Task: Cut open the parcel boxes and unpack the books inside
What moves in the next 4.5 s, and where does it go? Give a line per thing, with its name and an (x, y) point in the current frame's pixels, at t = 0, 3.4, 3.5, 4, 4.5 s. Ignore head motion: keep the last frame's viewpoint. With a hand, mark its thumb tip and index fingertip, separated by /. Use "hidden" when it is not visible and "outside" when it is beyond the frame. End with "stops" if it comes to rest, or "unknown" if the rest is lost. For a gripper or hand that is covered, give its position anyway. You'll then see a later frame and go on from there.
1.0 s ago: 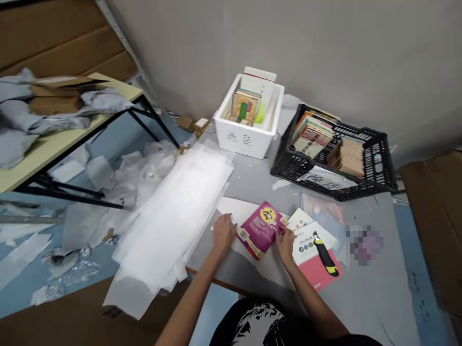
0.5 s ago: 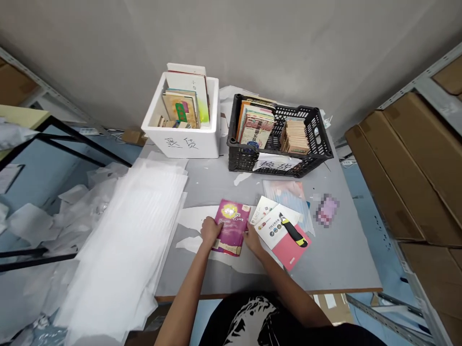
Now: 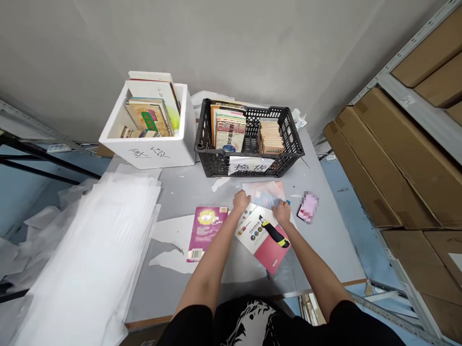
white and red book with ruins picture: (263, 237) (263, 237) (263, 237) (258, 241) (260, 249)
translucent white wrapping sheet: (264, 196) (104, 250) (103, 247) hidden hidden
left hand: (249, 197)/(245, 195) (112, 277)/(107, 263) (123, 270)/(118, 257) (243, 245)/(239, 241) (245, 242)/(245, 241)
right hand: (274, 207)/(279, 201) (151, 219)/(155, 214) (183, 221)/(184, 214) (265, 234)/(271, 223) (276, 233)/(277, 226)

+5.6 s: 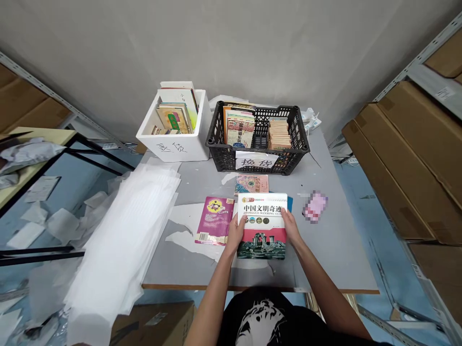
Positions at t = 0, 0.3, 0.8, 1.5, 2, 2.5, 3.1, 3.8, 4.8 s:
white and red book with ruins picture: (262, 226) (258, 217) (234, 234) (208, 218) (215, 217) (166, 211) (180, 214) stops
white math book with cartoon child: (255, 211) (255, 211) (255, 211) (255, 211) (255, 211) (255, 211) (256, 211) (263, 226) (264, 233)
left hand: (245, 215)/(248, 211) (242, 219)/(244, 216) (220, 223)/(225, 218) (194, 218)/(201, 218) (200, 222)/(205, 226) (151, 218)/(155, 224) (218, 218)/(222, 216) (245, 200)/(246, 208) (246, 228)/(250, 237)
right hand: (282, 208)/(275, 208) (283, 197)/(276, 199) (258, 188)/(252, 192) (235, 226)/(235, 229) (240, 225)/(236, 229) (189, 227)/(189, 231) (254, 223)/(250, 212) (280, 222)/(274, 219) (287, 198)/(275, 203)

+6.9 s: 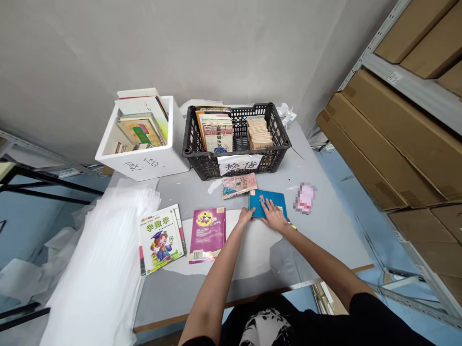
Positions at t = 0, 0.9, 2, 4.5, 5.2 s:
blue nursery rhyme book: (268, 205) (266, 227) (266, 229) (269, 232) (264, 233)
right hand: (262, 217)/(262, 201) (285, 197)/(279, 206) (268, 207)/(266, 216) (271, 225)/(271, 226) (244, 193)/(240, 193)

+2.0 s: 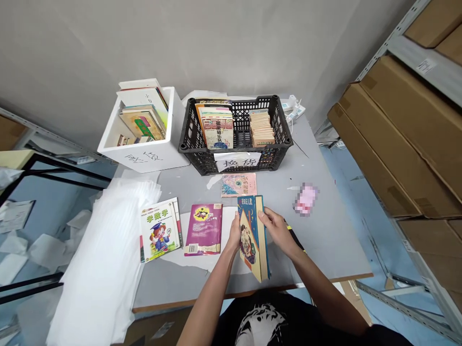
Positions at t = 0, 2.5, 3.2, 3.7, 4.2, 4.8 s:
pink paperback book: (239, 185) (239, 185) (238, 183) (249, 201) (260, 219) (256, 231)
left hand: (239, 210)/(252, 215) (247, 226)/(245, 228) (232, 223)/(235, 227) (232, 191)/(236, 191) (240, 199)/(239, 200) (237, 203)/(239, 202)
right hand: (258, 213)/(257, 221) (267, 226)/(266, 227) (241, 191)/(237, 191) (260, 194)/(259, 195) (267, 208)/(266, 204) (265, 215)/(265, 209)

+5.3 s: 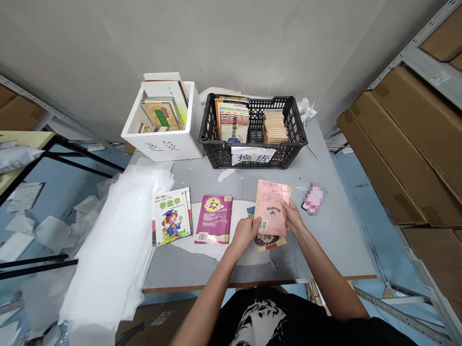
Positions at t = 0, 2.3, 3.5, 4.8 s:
purple paperback book: (214, 219) (214, 219) (223, 211) (241, 212)
pink paperback book: (272, 208) (268, 225) stops
left hand: (259, 217)/(258, 222) (256, 231)/(254, 222) (212, 210)/(213, 208) (221, 202)/(227, 200)
right hand: (280, 200)/(281, 197) (274, 227)/(275, 219) (247, 210)/(247, 205) unknown

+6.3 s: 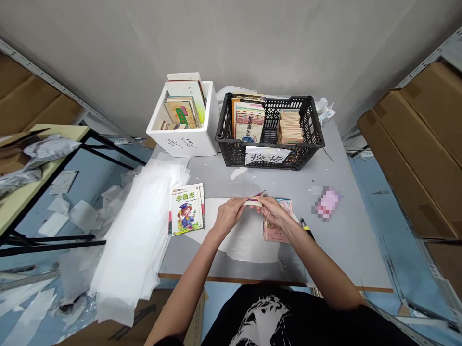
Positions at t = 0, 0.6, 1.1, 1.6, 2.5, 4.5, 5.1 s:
purple paperback book: (252, 202) (243, 193) (249, 197) (249, 200) (249, 198) (243, 225) (243, 224)
left hand: (248, 208)/(249, 199) (225, 185)/(227, 185) (231, 197)/(230, 199) (242, 195)/(241, 200) (235, 214)/(233, 218) (254, 217)/(248, 215) (238, 211)/(237, 211)
right hand: (254, 196)/(253, 200) (261, 194)/(264, 193) (269, 197)/(269, 195) (267, 204)/(265, 202) (254, 191)/(261, 184) (281, 213)/(287, 211) (254, 214)/(262, 205)

